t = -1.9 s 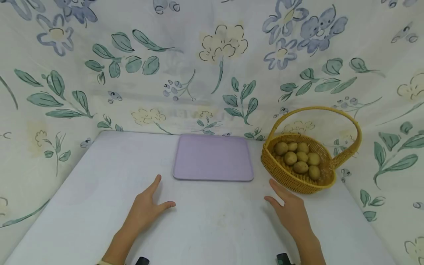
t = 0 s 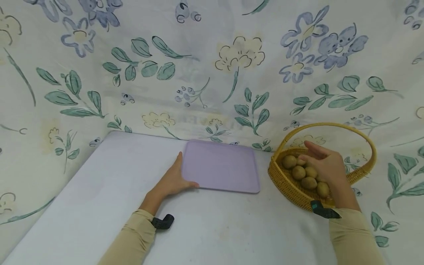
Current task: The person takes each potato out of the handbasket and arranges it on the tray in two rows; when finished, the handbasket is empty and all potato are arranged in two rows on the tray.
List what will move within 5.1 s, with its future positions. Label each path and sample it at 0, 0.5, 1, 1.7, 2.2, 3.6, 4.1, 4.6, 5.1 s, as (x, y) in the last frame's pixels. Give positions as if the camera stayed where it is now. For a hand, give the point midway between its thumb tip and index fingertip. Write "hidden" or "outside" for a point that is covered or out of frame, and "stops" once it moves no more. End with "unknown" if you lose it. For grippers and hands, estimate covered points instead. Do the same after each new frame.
right hand: (299, 148) (297, 148) (288, 153) (285, 157) (285, 158) (282, 163) (282, 162) (287, 157) (291, 158)

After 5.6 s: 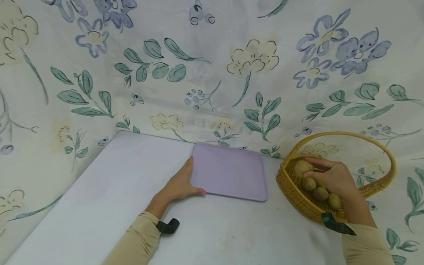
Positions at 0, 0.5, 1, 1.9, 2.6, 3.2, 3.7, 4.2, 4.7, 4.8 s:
small yellow-brown potato: (303, 169) (287, 170) (266, 166) (239, 154) (224, 150) (213, 147) (211, 148) (208, 149) (203, 149) (203, 150)
right hand: (300, 166) (284, 166) (262, 163) (235, 152) (220, 147) (209, 144) (207, 144) (204, 145) (200, 145) (199, 145)

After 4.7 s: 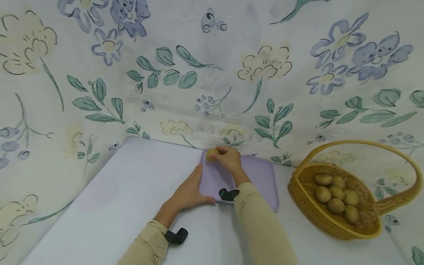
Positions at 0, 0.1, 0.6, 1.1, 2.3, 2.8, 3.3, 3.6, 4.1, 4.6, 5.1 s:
right hand: (209, 151) (208, 151) (206, 151) (206, 150) (205, 150) (206, 148) (212, 147) (219, 148) (242, 154) (276, 167) (313, 178)

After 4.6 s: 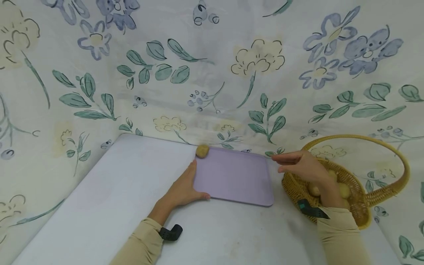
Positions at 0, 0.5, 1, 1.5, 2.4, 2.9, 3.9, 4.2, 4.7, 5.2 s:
small yellow-brown potato: (315, 189) (315, 189) (315, 189) (315, 189) (315, 189) (315, 189) (315, 189) (315, 189) (316, 185) (317, 177)
right hand: (270, 163) (306, 173) (313, 177) (312, 182) (310, 180) (309, 180) (307, 187) (307, 187) (308, 183) (310, 174)

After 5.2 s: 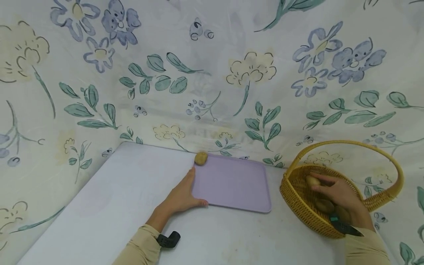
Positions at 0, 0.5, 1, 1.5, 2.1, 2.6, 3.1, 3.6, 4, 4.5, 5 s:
small yellow-brown potato: (313, 182) (313, 180) (312, 181) (304, 180) (287, 176) (268, 174) (258, 170) (249, 165) (244, 165) (237, 164) (231, 161)
right hand: (307, 180) (308, 177) (307, 178) (300, 177) (282, 173) (262, 173) (251, 168) (243, 164) (239, 163) (232, 162) (225, 160)

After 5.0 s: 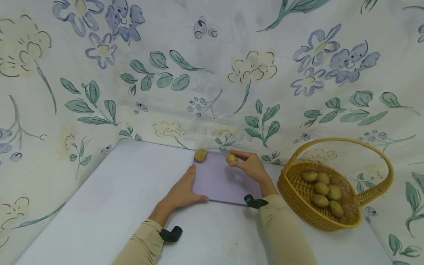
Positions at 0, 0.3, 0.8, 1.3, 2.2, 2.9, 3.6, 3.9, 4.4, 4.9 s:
small yellow-brown potato: (231, 158) (227, 158) (223, 157) (217, 157) (214, 157) (212, 157) stops
right hand: (225, 157) (221, 156) (217, 156) (211, 156) (206, 156) (203, 157) stops

